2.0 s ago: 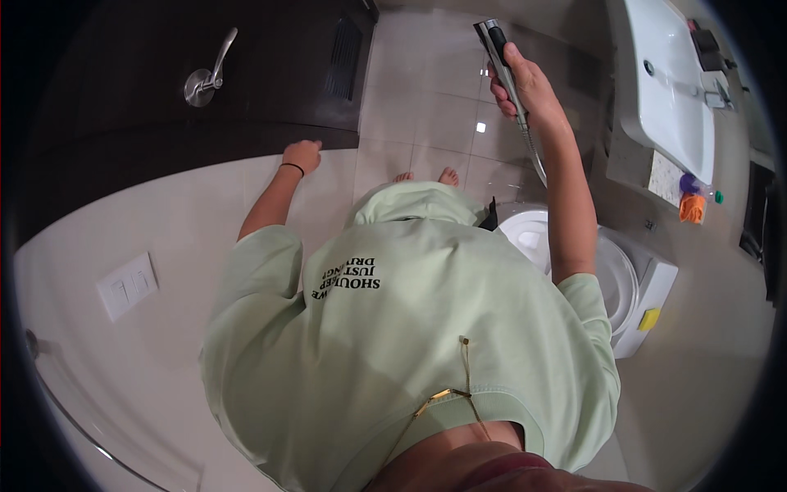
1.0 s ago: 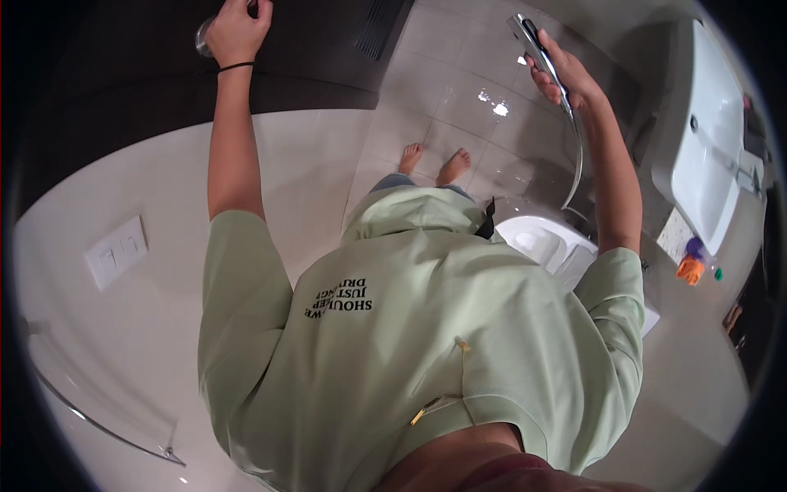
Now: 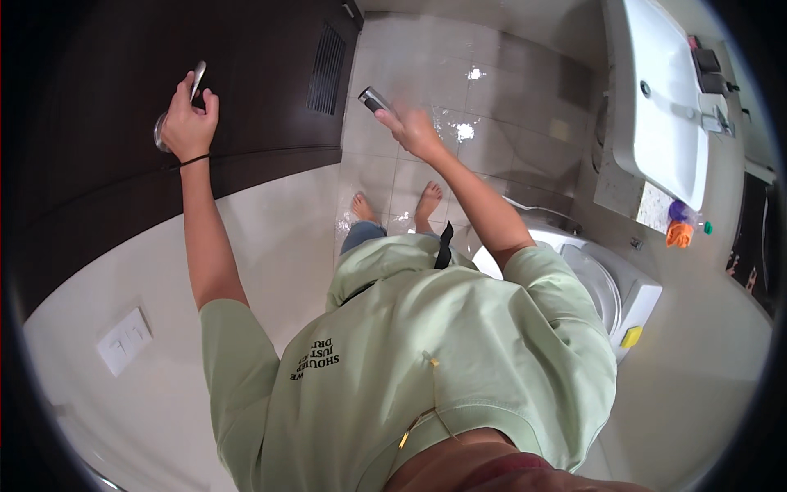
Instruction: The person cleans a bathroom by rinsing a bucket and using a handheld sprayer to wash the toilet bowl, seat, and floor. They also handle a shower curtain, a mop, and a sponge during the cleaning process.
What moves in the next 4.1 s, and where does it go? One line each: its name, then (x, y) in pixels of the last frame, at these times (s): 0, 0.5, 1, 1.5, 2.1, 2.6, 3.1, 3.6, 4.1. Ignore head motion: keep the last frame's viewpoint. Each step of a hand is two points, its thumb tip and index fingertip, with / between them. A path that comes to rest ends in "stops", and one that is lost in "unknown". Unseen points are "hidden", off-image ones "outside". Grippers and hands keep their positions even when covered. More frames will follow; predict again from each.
chrome handheld bidet sprayer: (387, 112) (490, 97) (458, 97) (519, 65) (528, 79) (522, 98) (509, 118) (506, 89) (514, 74)
right hand: (377, 113)/(393, 124) (485, 93)/(484, 112) (454, 98)/(463, 115) (513, 59)/(516, 81) (524, 70)/(520, 91) (523, 92)/(508, 110) (501, 116)/(498, 130) (503, 89)/(502, 105) (509, 68)/(507, 86)

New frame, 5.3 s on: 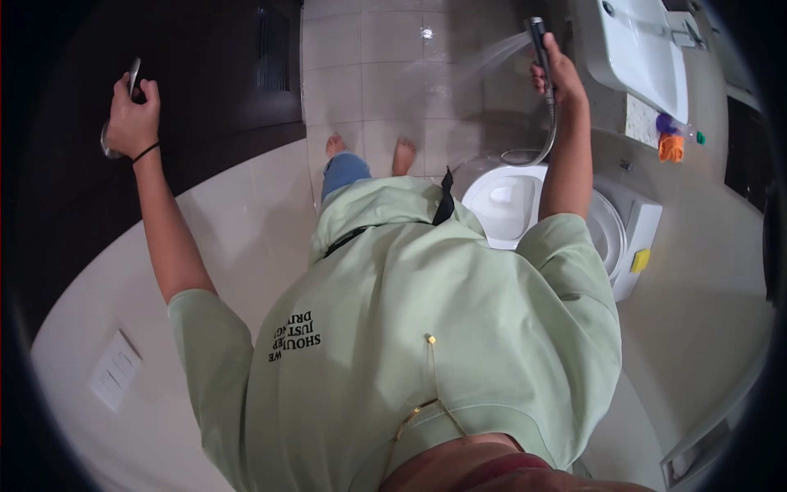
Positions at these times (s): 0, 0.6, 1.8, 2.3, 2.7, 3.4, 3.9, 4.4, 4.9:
chrome handheld bidet sprayer: (542, 55) (526, 48) (543, 126) (576, 143) (557, 166) (527, 209) (503, 269) (474, 289) (540, 304)
left hand: (141, 79)/(130, 74) (140, 84)/(125, 77) (490, 57)/(489, 62) (441, 19)/(440, 22) (435, 24)/(433, 26) (552, 161)/(544, 158) (578, 297)/(580, 296) (579, 282)/(581, 280) (590, 285)/(591, 283)
right hand: (546, 35)/(531, 58) (528, 29)/(514, 52) (544, 122)/(528, 117) (587, 145)/(569, 132) (561, 168)/(545, 153) (531, 211)/(527, 195) (505, 278)/(506, 260) (473, 298)/(476, 280) (541, 313)/(540, 294)

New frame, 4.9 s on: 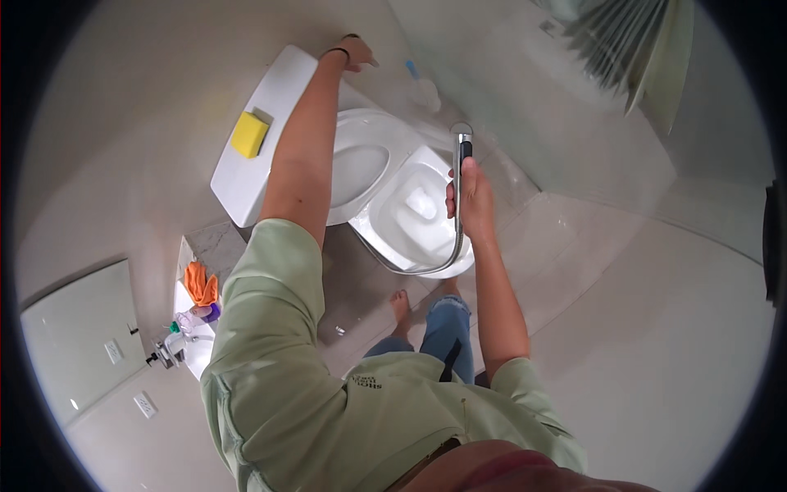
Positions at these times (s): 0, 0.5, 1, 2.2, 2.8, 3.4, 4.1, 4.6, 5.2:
chrome handheld bidet sprayer: (462, 170) (532, 195) (520, 187) (464, 149) (473, 143) (408, 286) (332, 291) (323, 248) (318, 241)
empty cardboard toilet paper tube: (353, 41) outside (138, 333) (171, 317) stops
left hand: (363, 60)/(361, 60) (397, 39)/(397, 37) (135, 334)/(135, 329) (177, 317)/(176, 316) (164, 340)/(159, 338) (184, 380)/(173, 376) (258, 398)/(252, 392) (239, 388)/(233, 383) (261, 333)/(248, 325)
right hand: (471, 160)/(451, 178) (539, 185)/(531, 189) (515, 182)/(518, 170) (469, 135)/(456, 153) (472, 129)/(464, 150) (408, 277)/(407, 288) (326, 292)/(337, 294) (317, 252)/(329, 248) (315, 241)/(321, 242)

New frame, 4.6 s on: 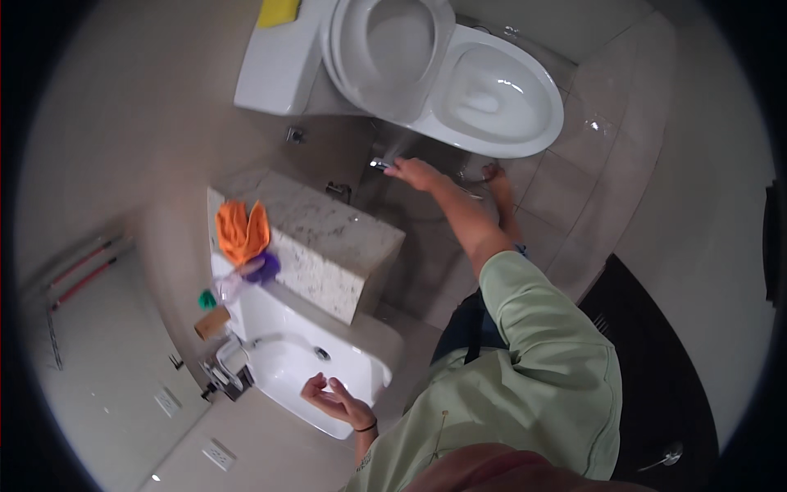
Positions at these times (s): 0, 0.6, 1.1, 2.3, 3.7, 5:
chrome handheld bidet sprayer: (391, 166) (379, 175) (376, 187) (518, 188) (479, 102) (466, 105)
left hand: (331, 381)/(320, 378) (347, 264)/(322, 266) (347, 278)/(324, 277) (355, 248)/(336, 232) (401, 365)/(369, 356) (404, 366)/(369, 356)
right hand: (386, 170)/(397, 168) (376, 175)/(382, 177) (374, 191)/(378, 182) (514, 192)/(513, 197) (466, 100)/(486, 110) (453, 112)/(476, 114)

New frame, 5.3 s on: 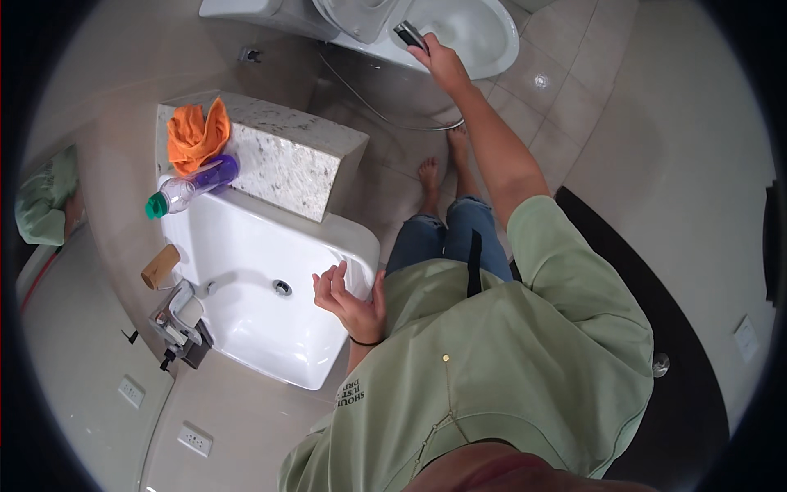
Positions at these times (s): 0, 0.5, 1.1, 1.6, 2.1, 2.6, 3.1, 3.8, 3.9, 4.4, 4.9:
chrome handheld bidet sprayer: (416, 41) (478, 70) (515, 110) (518, 98) (519, 72) (493, 16) (417, 1) (405, 32) (409, 34) (418, 38) (412, 213)
left hand: (377, 274)/(339, 264) (362, 271)/(333, 264) (313, 286)/(274, 284) (310, 283)/(260, 279) (317, 288)/(272, 288) (359, 280)/(327, 272) (374, 278)/(339, 270) (378, 276)/(342, 263) (379, 274)/(343, 262) (380, 271)/(342, 256) (371, 259)/(334, 249)
right hand: (408, 50)/(425, 47) (480, 72)/(469, 74) (528, 111)/(509, 100) (536, 94)/(523, 88) (543, 58)/(523, 58) outside/(484, 3) outside/(413, 11) (396, 36)/(413, 41) (402, 39)/(416, 44) (413, 41)/(426, 50) (409, 218)/(414, 208)

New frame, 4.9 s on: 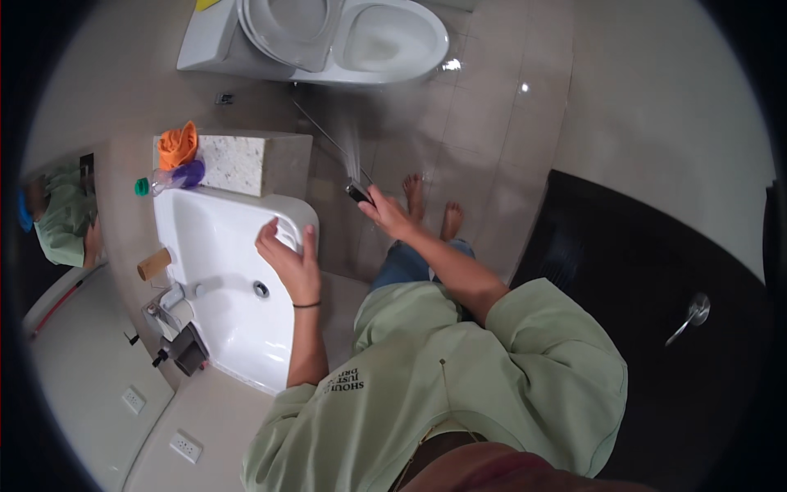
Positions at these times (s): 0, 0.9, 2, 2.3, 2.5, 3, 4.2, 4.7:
chrome handheld bidet sprayer: (365, 199) (448, 209) (385, 235) (403, 195) (432, 172) (562, 140) (606, 52) (612, 7)
left hand: (309, 228)/(276, 222) (297, 217)/(269, 216) (298, 215)/(268, 219) (298, 215)/(270, 216) (296, 214)/(267, 214) (294, 218)/(267, 216) (500, 82)/(482, 89) (504, 32)/(488, 41)
right hand: (361, 202)/(369, 196) (451, 196)/(446, 205) (383, 226)/(382, 231) (402, 181)/(400, 187) (435, 155)/(429, 160) (575, 135)/(561, 133) (624, 53)/(602, 48) (619, 2)/(609, 5)

